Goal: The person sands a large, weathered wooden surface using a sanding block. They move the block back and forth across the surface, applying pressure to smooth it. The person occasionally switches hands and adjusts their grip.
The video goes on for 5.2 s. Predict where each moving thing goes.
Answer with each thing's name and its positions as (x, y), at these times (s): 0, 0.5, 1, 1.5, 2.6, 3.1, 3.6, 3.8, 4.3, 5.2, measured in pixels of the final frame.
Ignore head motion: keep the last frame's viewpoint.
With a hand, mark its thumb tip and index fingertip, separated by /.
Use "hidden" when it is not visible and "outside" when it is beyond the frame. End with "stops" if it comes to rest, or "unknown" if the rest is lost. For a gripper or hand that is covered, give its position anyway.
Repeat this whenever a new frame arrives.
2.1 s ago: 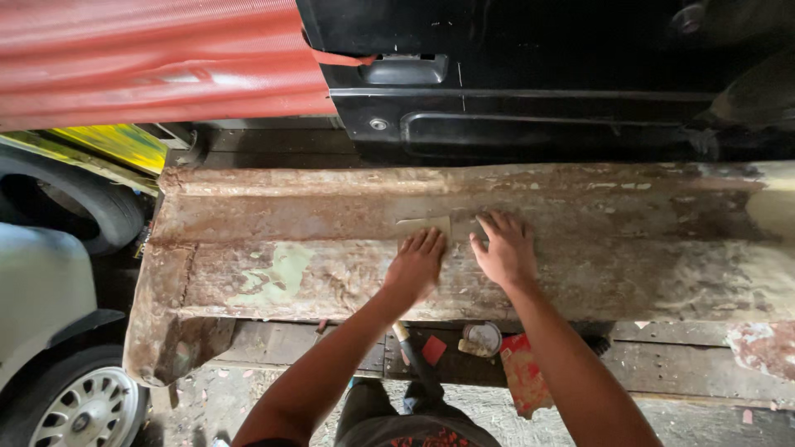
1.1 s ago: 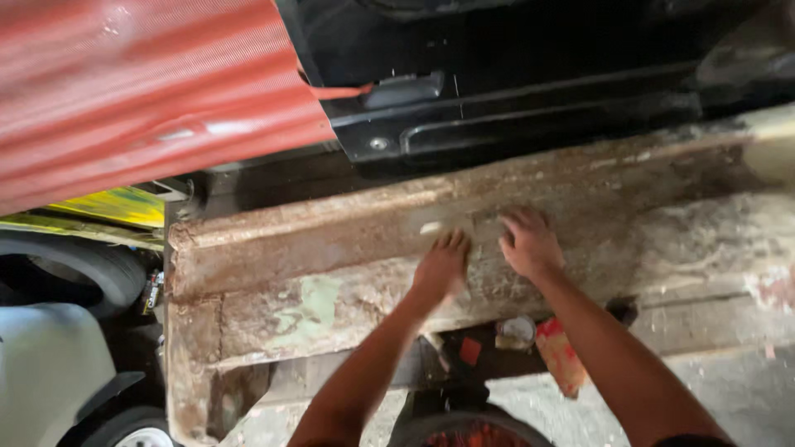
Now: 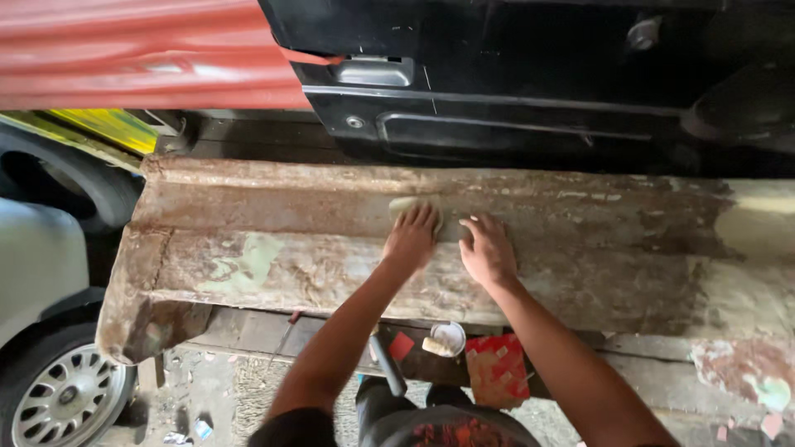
pale beige sandpaper piece: (414, 211) (394, 211) (375, 212) (394, 212) (418, 204) (423, 194) (426, 199) (426, 208) (423, 198) (442, 214)
left hand: (433, 240)/(435, 214) (414, 237)/(414, 213) (380, 247)/(388, 220) (405, 246)/(411, 215) (434, 238)/(437, 213) (443, 229)/(444, 206) (448, 228)/(448, 204) (444, 230)/(448, 205) (438, 235)/(448, 205) (458, 245)/(464, 218)
right hand: (464, 241)/(465, 223) (470, 243)/(469, 220) (465, 236)/(464, 206) (476, 241)/(475, 211) (469, 241)/(471, 219) (483, 238)/(491, 220) (484, 237)/(493, 216) (483, 237)/(492, 216) (487, 238)/(494, 216) (494, 245)/(495, 222)

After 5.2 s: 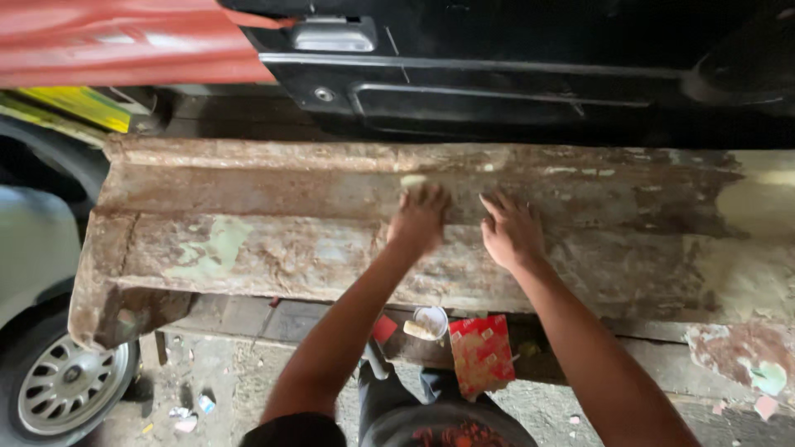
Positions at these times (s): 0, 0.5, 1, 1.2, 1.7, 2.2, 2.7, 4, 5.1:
pale beige sandpaper piece: (422, 187) (433, 213) (429, 196) (421, 178) (417, 191) (423, 217) (447, 220) (441, 193) (424, 183)
left hand: (439, 221)/(447, 191) (447, 228)/(449, 200) (446, 219)/(451, 194) (443, 205)/(440, 179) (431, 222)/(437, 186) (436, 244)/(442, 218) (456, 250)/(464, 220) (465, 217)/(462, 189) (442, 220)/(456, 186)
right hand: (479, 220)/(481, 194) (482, 217)/(484, 194) (484, 215)/(485, 191) (484, 215)/(483, 192) (484, 215)/(483, 195) (490, 217)/(485, 199) (494, 217)/(495, 197) (491, 227)/(500, 195) (500, 223)/(507, 198)

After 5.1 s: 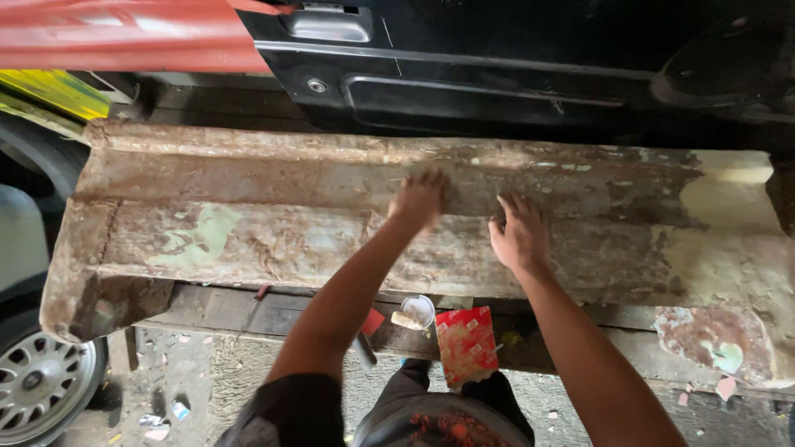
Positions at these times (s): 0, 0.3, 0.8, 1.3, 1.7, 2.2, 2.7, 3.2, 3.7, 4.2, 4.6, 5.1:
pale beige sandpaper piece: (424, 178) (448, 204) (446, 199) (426, 184) (434, 182) (429, 170) (429, 172) (441, 182) (461, 198) (451, 191) (450, 202) (426, 170)
left hand: (440, 214)/(454, 181) (452, 238)/(468, 207) (450, 225)/(464, 194) (437, 213)/(452, 186) (449, 210)/(457, 182) (442, 209)/(458, 177) (444, 210)/(455, 179) (449, 214)/(456, 186) (457, 226)/(477, 201) (464, 221)/(473, 197) (459, 223)/(467, 196) (441, 206)/(442, 180)

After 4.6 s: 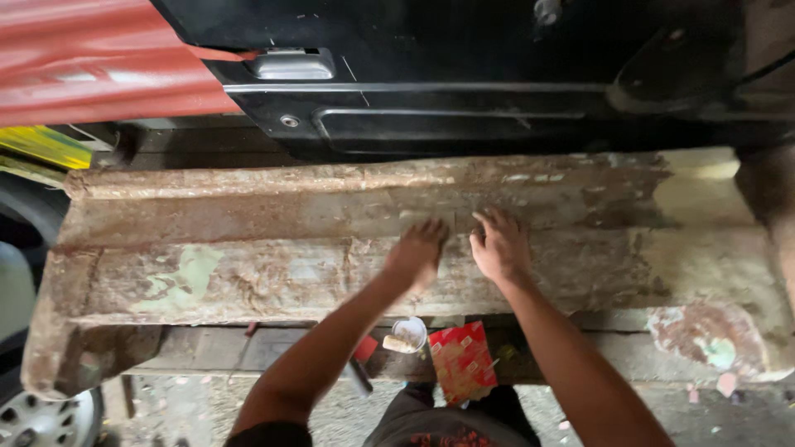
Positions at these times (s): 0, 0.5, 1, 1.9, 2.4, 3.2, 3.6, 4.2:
pale beige sandpaper piece: (426, 222) (401, 192) (387, 160) (385, 172) (395, 164) (351, 169) (354, 173) (369, 166)
left hand: (436, 242)/(442, 214) (418, 226)/(417, 200) (415, 191)/(409, 160) (410, 200)/(404, 169) (416, 194)/(407, 167) (384, 202)/(366, 169) (376, 201)/(368, 172) (389, 197)/(381, 168)
right hand: (475, 230)/(480, 209) (475, 231)/(479, 212) (472, 231)/(476, 211) (450, 191)/(473, 162) (455, 188)/(477, 157) stops

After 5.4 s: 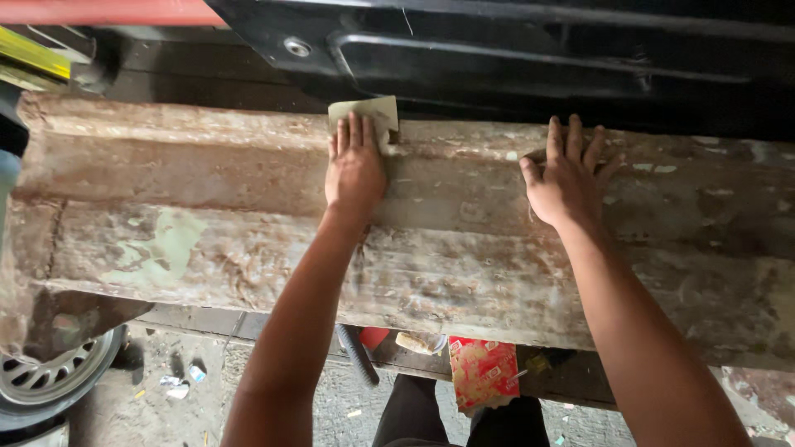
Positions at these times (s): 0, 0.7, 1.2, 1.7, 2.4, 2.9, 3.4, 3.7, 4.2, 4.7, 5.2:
pale beige sandpaper piece: (364, 120) (448, 149) (464, 152) (422, 155) (373, 148) (372, 143) (396, 180) (362, 161) (384, 186) (398, 193) (388, 193)
left hand: (400, 170)/(377, 123) (455, 184)/(448, 144) (468, 190)/(458, 152) (426, 195)/(419, 157) (389, 185)/(382, 145) (391, 191)/(386, 153) (406, 217)/(411, 179) (378, 207)/(375, 172) (392, 231)/(397, 187) (393, 222)/(400, 188) (399, 220)/(399, 192)
right hand: (522, 158)/(556, 119) (523, 170)/(557, 129) (515, 192)/(548, 151) (515, 201)/(545, 157) (510, 200)/(538, 162) (492, 196)/(526, 165) (493, 193)/(522, 164) (495, 192)/(525, 164) (495, 192)/(524, 164) (475, 224)/(503, 194) (478, 220)/(502, 195)

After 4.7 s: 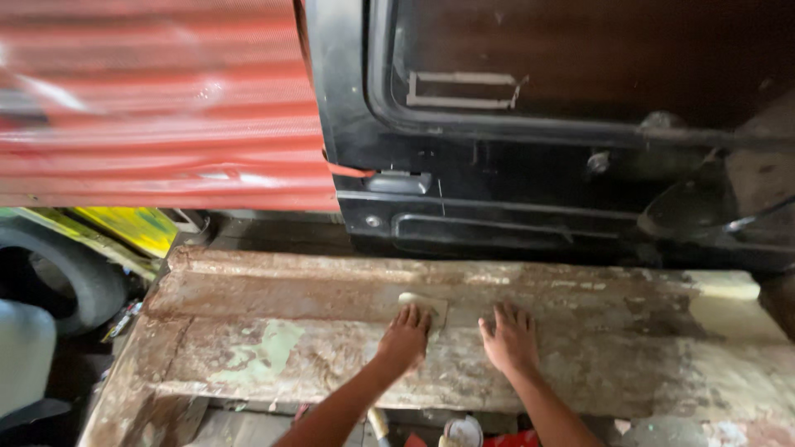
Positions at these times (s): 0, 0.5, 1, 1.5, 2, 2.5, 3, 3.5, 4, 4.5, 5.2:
pale beige sandpaper piece: (422, 308) (414, 309) (410, 283) (399, 284) (423, 283) (427, 295) (437, 298) (438, 315) (432, 311) (417, 296) (417, 290)
left hand: (419, 330)/(423, 305) (423, 328)/(421, 308) (422, 318)/(416, 291) (410, 310)/(407, 287) (430, 312)/(425, 289) (425, 321)/(426, 296) (431, 331)/(438, 304) (427, 333)/(434, 308) (422, 335)/(431, 308) (419, 327)/(419, 301) (416, 310)/(414, 287)
right hand: (482, 325)/(498, 304) (485, 322)/(498, 305) (488, 315)/(501, 297) (488, 312)/(499, 294) (493, 308)/(500, 296) (490, 305)/(498, 290) (486, 302)/(495, 287) stops

